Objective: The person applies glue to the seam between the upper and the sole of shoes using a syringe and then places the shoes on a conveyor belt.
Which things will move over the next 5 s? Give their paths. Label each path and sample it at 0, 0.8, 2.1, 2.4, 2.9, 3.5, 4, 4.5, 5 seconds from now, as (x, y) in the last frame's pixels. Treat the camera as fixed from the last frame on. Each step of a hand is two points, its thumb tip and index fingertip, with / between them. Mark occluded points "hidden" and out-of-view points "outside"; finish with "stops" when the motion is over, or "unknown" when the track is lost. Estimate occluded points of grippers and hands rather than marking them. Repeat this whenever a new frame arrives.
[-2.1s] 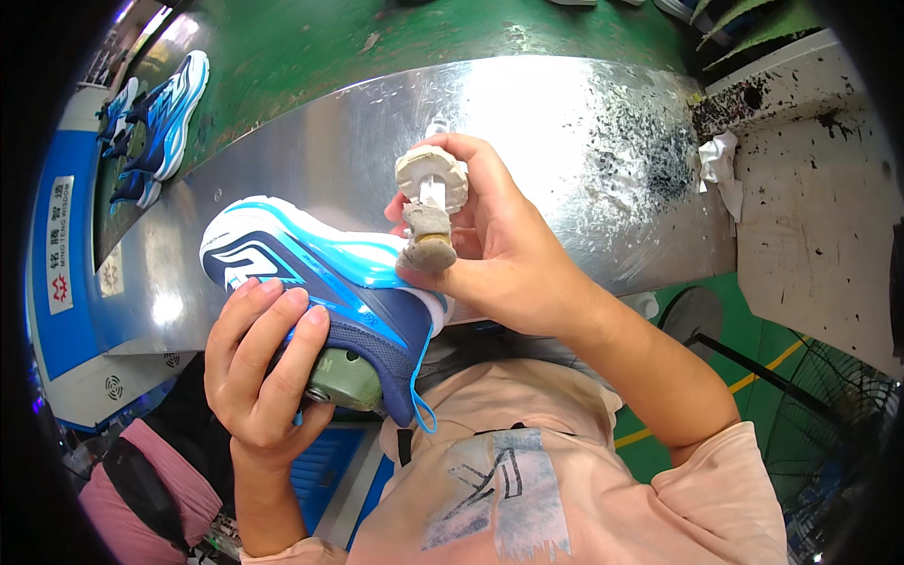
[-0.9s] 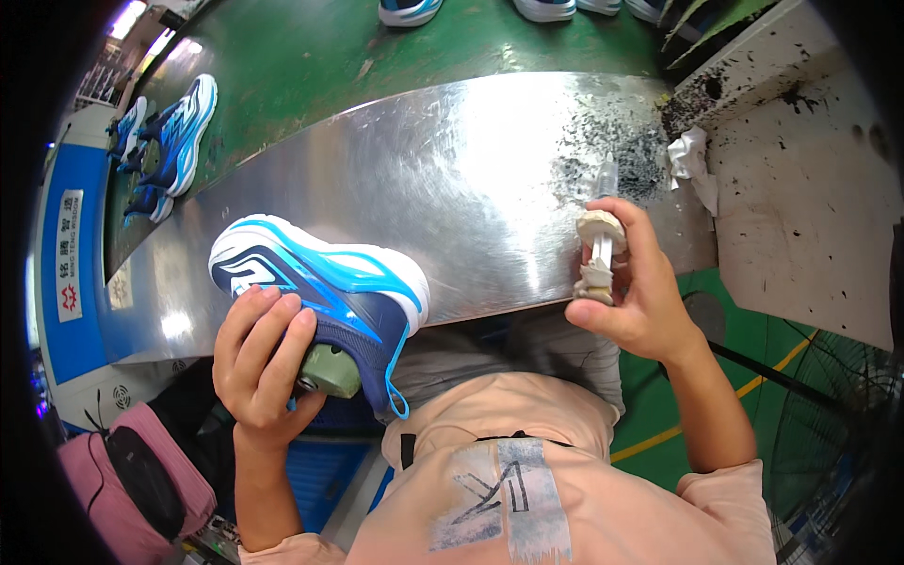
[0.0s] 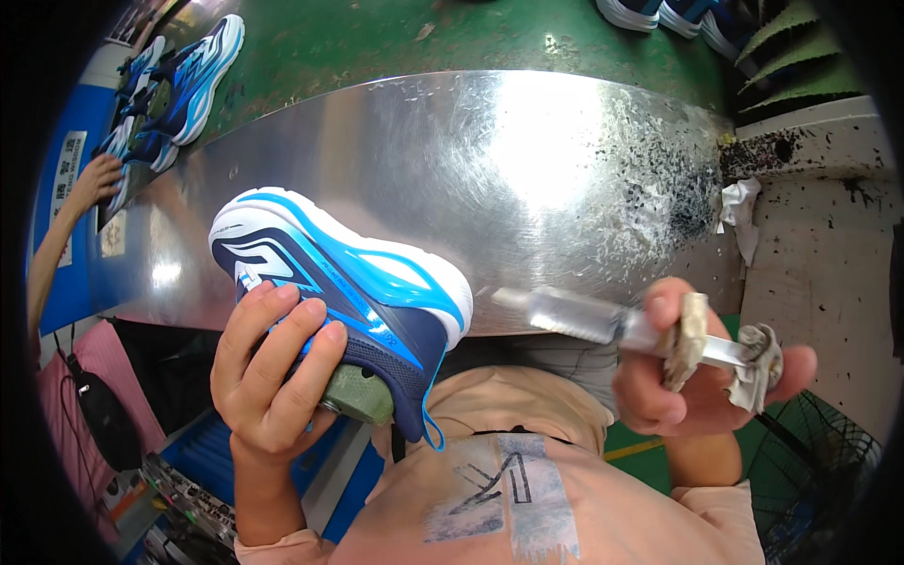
glue syringe with taped plunger: (643, 332) (569, 321) (641, 200) (620, 290) (640, 241) (711, 237) (677, 262) (745, 286) (700, 269)
blue and white sneaker: (343, 299) (337, 300) (346, 301) (353, 310) (340, 310) outside outside stops
blue and white sneaker: (195, 82) (195, 82) (195, 82) (195, 82) (195, 82) (195, 82) (206, 71) (268, 157) (383, 193)
left hand: (338, 355)/(338, 327) (336, 359)/(339, 332) (333, 360)/(339, 315) (345, 377)/(329, 334) (328, 373)/(320, 355) outside (197, 89)/(185, 88) (242, 207)/(218, 195) (363, 252)/(392, 132)
right hand: (823, 358)/(646, 302) (785, 286)/(544, 297) (578, 305)/(622, 195) (576, 389)/(607, 268) (580, 364)/(632, 213) (661, 293)/(699, 247) (630, 352)/(664, 259) (777, 343)/(726, 251) (657, 322)/(689, 250)

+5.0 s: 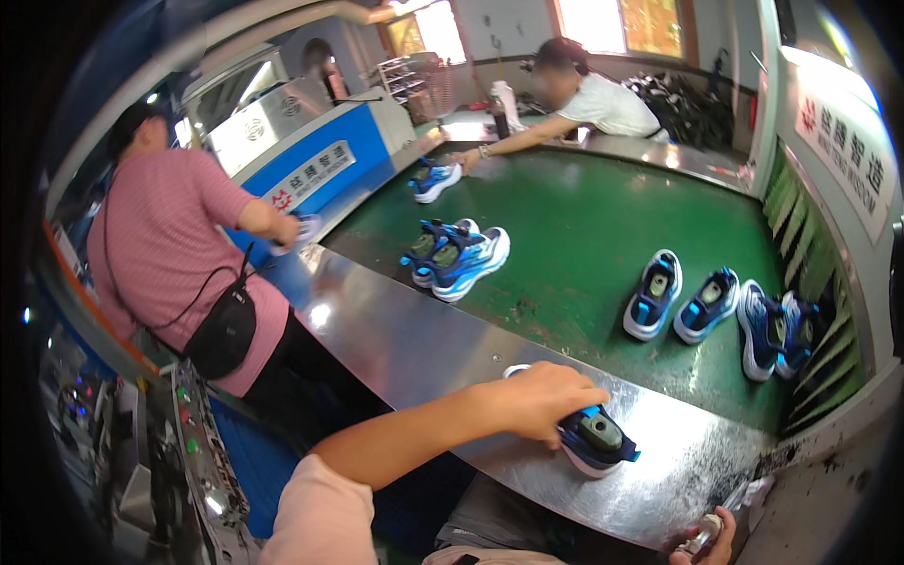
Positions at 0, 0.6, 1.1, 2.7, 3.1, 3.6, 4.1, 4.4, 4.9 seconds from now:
glue syringe with taped plunger: (718, 523) (689, 530) (603, 411) (623, 538) (651, 546) (660, 542) (674, 548) (648, 555) (667, 514)
blue and white sneaker: (579, 424) (554, 458) (552, 473) (548, 473) (573, 476) (606, 472) (625, 499) (621, 502) (594, 492)
left hand: (555, 446)/(605, 399) (555, 497)/(580, 482) (549, 523)/(562, 515) (538, 513)/(549, 504) (553, 504)/(559, 486) (574, 497)/(612, 453) (625, 483)/(629, 443) (644, 461)/(619, 448) (598, 540)/(650, 505)
right hand: (678, 550)/(716, 511) (668, 561)/(697, 519) (724, 363)/(600, 389) (707, 561)/(615, 533) (733, 563)/(640, 539) outside/(639, 528) outside/(653, 533) outside/(632, 540) (721, 522)/(681, 502)

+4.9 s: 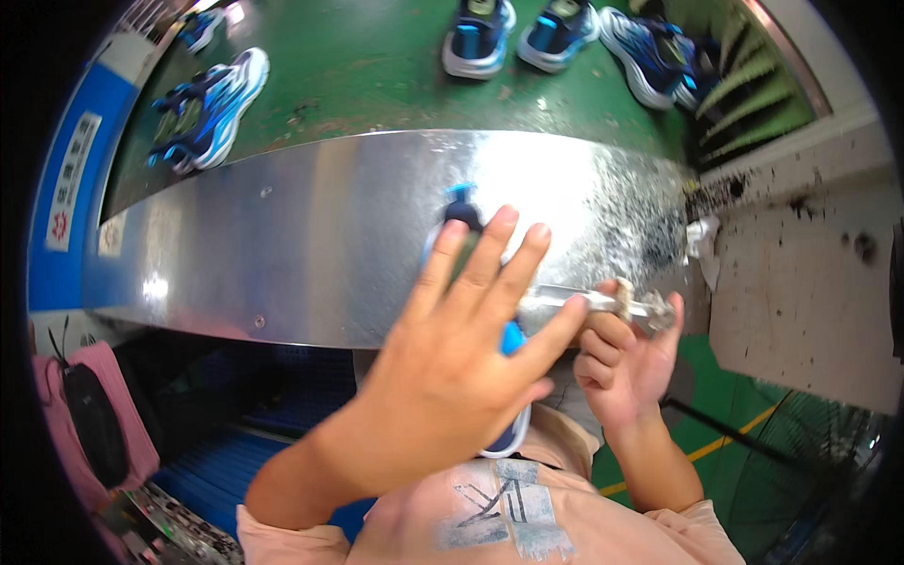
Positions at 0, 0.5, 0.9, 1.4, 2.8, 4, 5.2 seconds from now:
glue syringe with taped plunger: (600, 302) (422, 339) (608, 379) (647, 367) (646, 267) (711, 287) (350, 202)
blue and white sneaker: (480, 318) (405, 366) (411, 375) (420, 338) (393, 24) (439, 24) (439, 24)
blue and white sneaker: (216, 110) (216, 110) (216, 110) (216, 110) (216, 110) (288, 203) (387, 316)
left hand: (527, 387)/(577, 311) (410, 418)/(406, 419) (399, 417)/(382, 424) (399, 387)/(365, 359) (373, 30)/outside (269, 252)/(236, 243) (442, 400)/(447, 376)
right hand: (676, 295)/(614, 283) (527, 263)/(436, 339) (812, 374)/(593, 370) (779, 392)/(617, 358) (600, 332)/(644, 252) (757, 310)/(698, 272) outside/(326, 182)

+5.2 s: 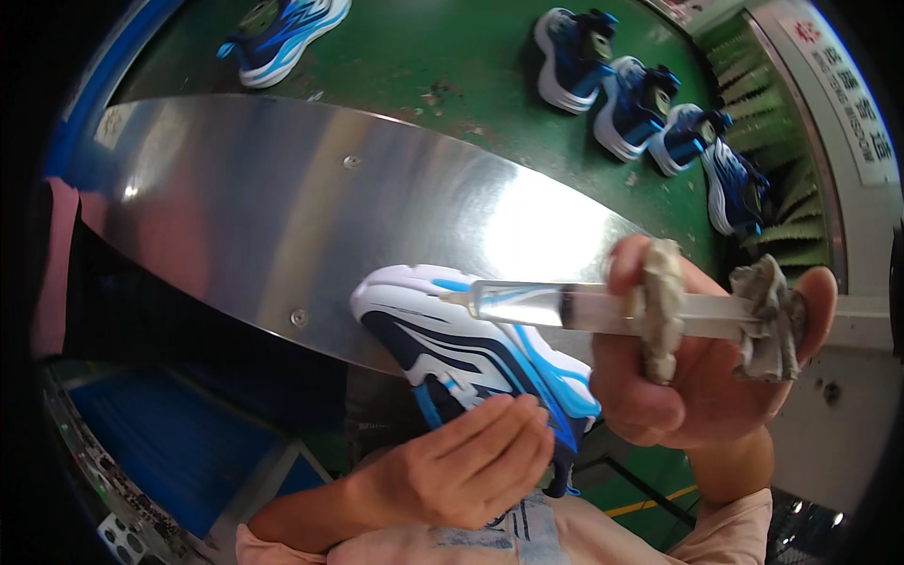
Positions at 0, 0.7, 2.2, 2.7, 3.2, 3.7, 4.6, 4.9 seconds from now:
glue syringe with taped plunger: (621, 311) (504, 322) (647, 426) (662, 434) (634, 463) (586, 328) (644, 468) (649, 468)
blue and white sneaker: (477, 364) (493, 368) (594, 357) (646, 382) (631, 394) (484, 390) (461, 417) (501, 413)
left hand: (521, 458)/(533, 438) (523, 469)/(534, 451) (536, 400)/(568, 328) (595, 388)/(620, 309) (631, 340)/(600, 288) (487, 422)/(523, 411) (420, 451)/(427, 461) (435, 446)/(440, 439)
right hand: (843, 260)/(611, 278) (840, 278)/(519, 300) (709, 448)/(609, 412) (707, 471)/(625, 413) (643, 558)/(617, 445) (676, 290)/(591, 314) (734, 485)/(635, 457) (723, 491)/(629, 453)

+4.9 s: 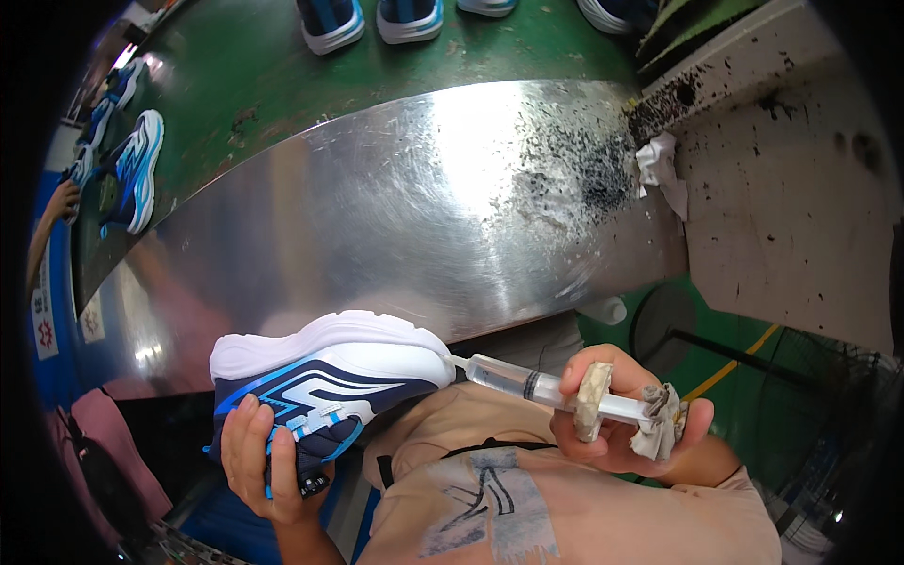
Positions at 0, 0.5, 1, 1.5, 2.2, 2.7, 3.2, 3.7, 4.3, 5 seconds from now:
glue syringe with taped plunger: (568, 394) (527, 419) (498, 425) (603, 231) (587, 225) (567, 222) (586, 285) (631, 247) (620, 256) (595, 285)
blue and white sneaker: (328, 384) (328, 347) (325, 306) (224, 71) (291, 17) stops
blue and white sneaker: (133, 172) (133, 172) (133, 172) (133, 172) (131, 173) (157, 192) (236, 260) (277, 329) (273, 330) (263, 351)
left hand: (320, 433)/(278, 428) (306, 400)/(260, 356) (281, 357)/(248, 262) (207, 78)/(190, 65) (102, 200)/(80, 213) (154, 223)/(132, 217) (221, 352)/(149, 247) (306, 393)/(288, 344) (303, 390)/(285, 337) (306, 417)/(309, 395)
right hand: (736, 400)/(543, 374) (635, 542)/(516, 402) (572, 564)/(485, 429) (569, 354)/(591, 212) (540, 326)/(584, 222) (521, 306)/(560, 209) (582, 368)/(569, 259) (651, 302)/(621, 217) (624, 332)/(615, 228) (576, 362)/(598, 258)

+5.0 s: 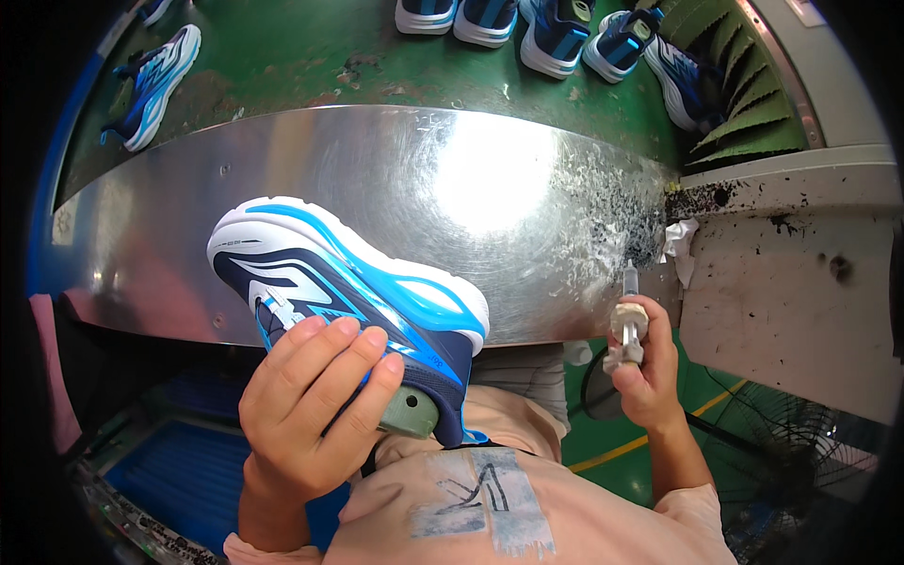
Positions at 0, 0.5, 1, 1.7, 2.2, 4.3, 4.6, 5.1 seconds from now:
glue syringe with taped plunger: (629, 318) (400, 175) (251, 178) (433, 294) (560, 367) (549, 407) (608, 313) (407, 298)
blue and white sneaker: (353, 308) (325, 299) (345, 301) (328, 299) (350, 296) (522, 315) (483, 256) (332, 336)
left hand: (369, 388)/(386, 365) (385, 401)/(403, 377) (397, 419)/(409, 386) (384, 409)/(401, 392) (371, 392)/(378, 355) (497, 226)/(429, 261) (500, 347)/(526, 252) (378, 410)/(382, 412)

